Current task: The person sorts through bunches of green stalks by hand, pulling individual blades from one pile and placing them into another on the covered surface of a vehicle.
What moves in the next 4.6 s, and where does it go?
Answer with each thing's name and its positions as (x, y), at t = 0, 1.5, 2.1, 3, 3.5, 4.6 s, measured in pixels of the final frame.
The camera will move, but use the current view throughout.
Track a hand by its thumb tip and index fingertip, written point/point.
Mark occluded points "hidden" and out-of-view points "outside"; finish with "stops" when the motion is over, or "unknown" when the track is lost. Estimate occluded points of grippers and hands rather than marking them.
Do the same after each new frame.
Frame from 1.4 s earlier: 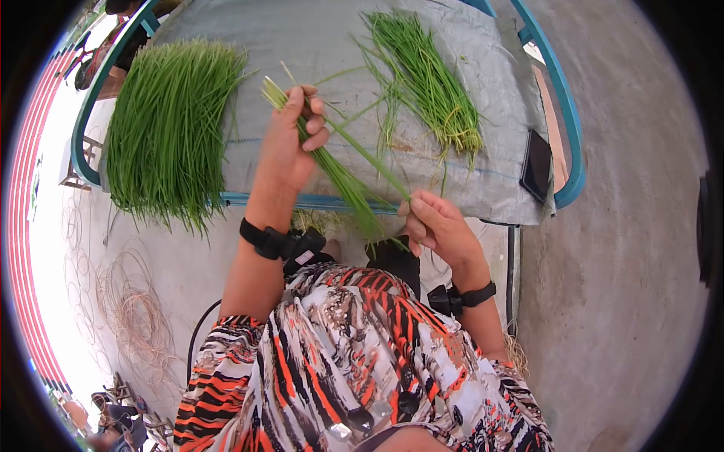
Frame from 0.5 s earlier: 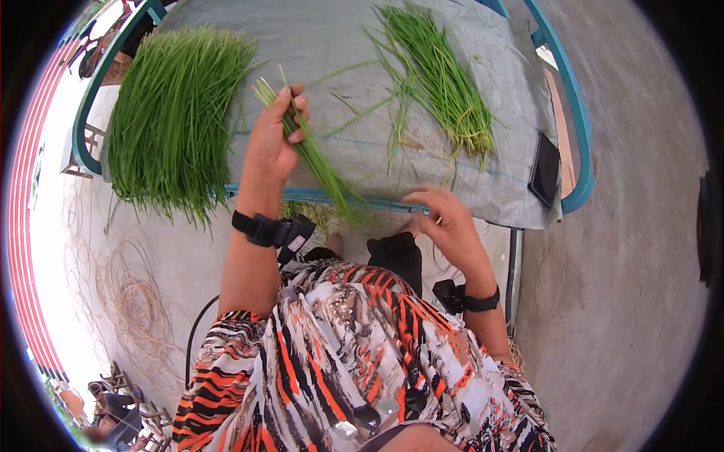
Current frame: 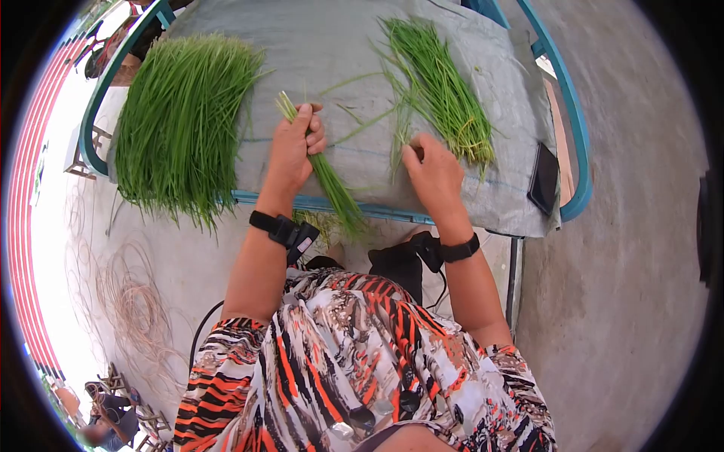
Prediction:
thick bunch of green chives: (319, 165) (385, 188) (332, 154) (296, 153) (276, 165) (395, 191)
left hand: (307, 106)/(318, 108) (418, 184)/(433, 170) (332, 91)/(345, 91) (261, 99)/(270, 94) (234, 90)/(254, 85) (439, 187)/(444, 177)
right hand: (405, 151)/(417, 151) (467, 180)/(461, 183) (422, 179)/(407, 184) (420, 216)/(414, 217) (405, 189)/(416, 184) (477, 203)/(478, 181)

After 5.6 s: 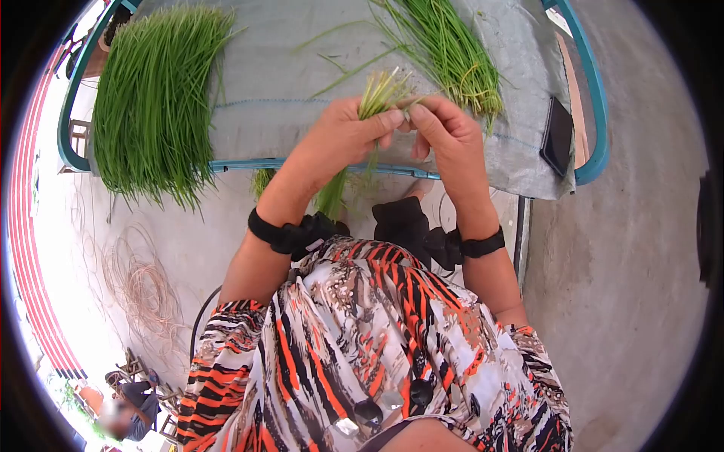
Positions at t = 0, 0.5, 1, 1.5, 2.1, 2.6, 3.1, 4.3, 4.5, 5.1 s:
thick bunch of green chives: (353, 141) (347, 155) (289, 129) (280, 139) (300, 154) (304, 159) (311, 161) (225, 78) (178, 105) (112, 88)
left hand: (401, 114)/(403, 129) (374, 104)/(386, 119) (256, 57)/(271, 57) (236, 66)/(242, 65) (259, 71)/(268, 67) (256, 70)/(262, 67) (274, 70)/(284, 68) (180, 20)/(205, 13) (116, 29)/(140, 20) (137, 36)/(129, 31)
right hand: (416, 111)/(405, 109) (442, 100)/(415, 110) (394, 158)/(377, 171) (385, 131)/(380, 123) (330, 132)/(318, 131) (381, 148)/(368, 140) (379, 161)/(365, 160) (511, 144)/(501, 142) (488, 165)/(483, 152) (525, 134)/(542, 126)

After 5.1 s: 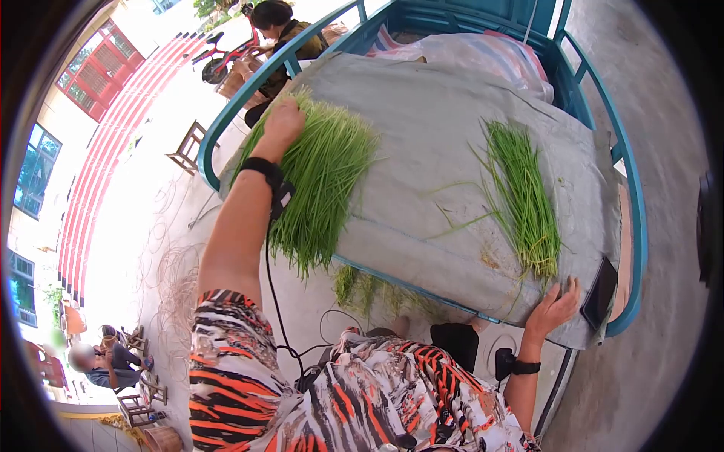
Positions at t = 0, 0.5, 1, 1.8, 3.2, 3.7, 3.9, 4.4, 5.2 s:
thin bunch of green chives: hidden hidden hidden hidden hidden (542, 247) (531, 249) (524, 261) (464, 315)
left hand: (302, 113)/(295, 103) (352, 141)/(347, 142) (450, 227)/(442, 230) (430, 204)/(426, 224) (437, 210)/(428, 222) (443, 211)/(432, 219) (509, 265)/(517, 245) (525, 300)/(521, 297) (493, 316)/(483, 319)
right hand: (557, 285)/(573, 278) (560, 285)/(573, 278) (562, 285)/(574, 278) (558, 287)/(571, 281) (533, 268)/(535, 269) (564, 280)/(557, 281) (556, 281)/(548, 284) (535, 299)/(535, 297) (500, 317)/(498, 314)

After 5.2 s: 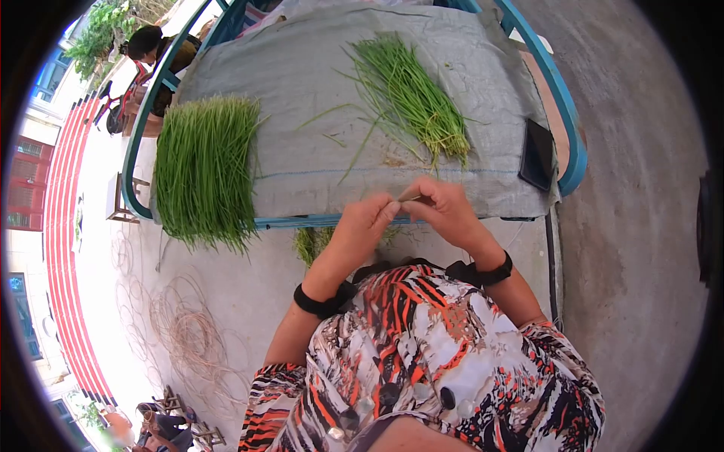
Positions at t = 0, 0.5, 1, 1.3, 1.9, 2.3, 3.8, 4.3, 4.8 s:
thin bunch of green chives: (368, 217) (339, 219) (328, 221) (358, 204) (359, 189) (335, 196) (314, 181) (292, 186) (277, 176)
left hand: (396, 206)/(393, 213) (357, 197)/(364, 211) (341, 194)/(356, 196) (400, 189)/(405, 174) (397, 194)/(407, 180) (372, 181)/(375, 176) (260, 146)/(274, 138) (228, 152)/(237, 145) (243, 136)/(258, 135)
right hand: (405, 205)/(405, 203) (421, 160)/(428, 151) (427, 175)/(427, 171) (422, 195)/(423, 190) (422, 188)/(421, 179) (448, 178)/(446, 169) (361, 214)/(354, 214) (391, 215)/(383, 222) (410, 201)/(409, 194)

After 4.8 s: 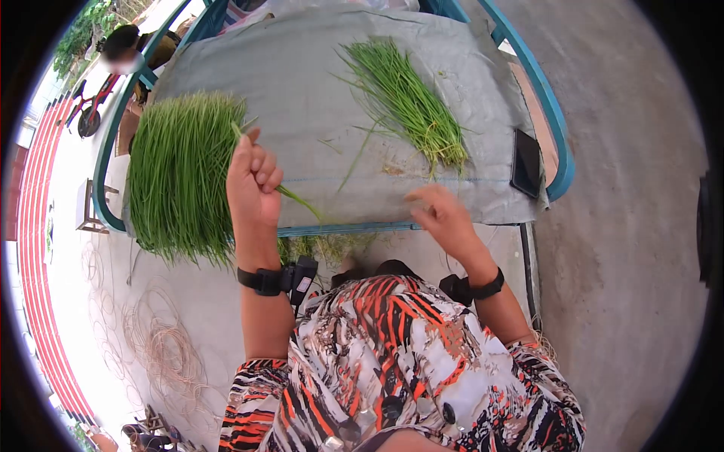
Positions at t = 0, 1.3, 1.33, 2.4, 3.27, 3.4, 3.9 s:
thin bunch of green chives: (277, 186) (324, 185) (323, 185) (313, 191) (349, 197) (353, 198) (371, 212)
left hand: (238, 140)/(256, 138) (336, 154)/(338, 160) (336, 154)/(338, 160) (325, 156)/(331, 161) (380, 177)/(377, 180) (384, 181)/(383, 185) (417, 213)/(432, 194)
right hand: (416, 212)/(414, 205) (445, 128)/(454, 133) (443, 128)/(452, 133) (507, 168)/(500, 172) (469, 187)/(473, 191) (471, 173)/(473, 179) (449, 234)/(445, 239)

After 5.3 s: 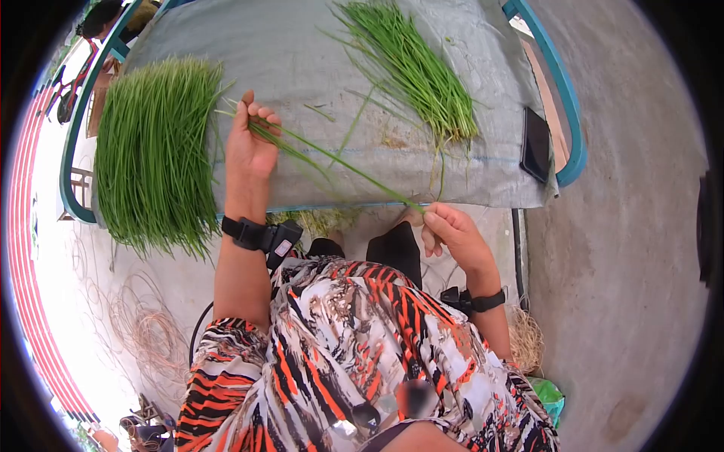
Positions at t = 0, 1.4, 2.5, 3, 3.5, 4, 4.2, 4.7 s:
thin bunch of green chives: (283, 144) (311, 163) (302, 164) (365, 180) (347, 194) (285, 149) (282, 152) (295, 161)
left hand: (239, 102)/(251, 92) (276, 93)/(296, 94) (281, 94)/(297, 94) (421, 169)/(429, 144) (396, 182)/(409, 158) (248, 89)/(277, 85) (243, 92)/(269, 86) (288, 101)/(316, 102)
right hand: (430, 212)/(419, 225) (461, 112)/(461, 108) (502, 120)/(504, 116) (440, 168)/(450, 161) (398, 179)/(422, 133) (409, 153)/(407, 142) (409, 154)/(399, 147) (357, 159)/(352, 127)

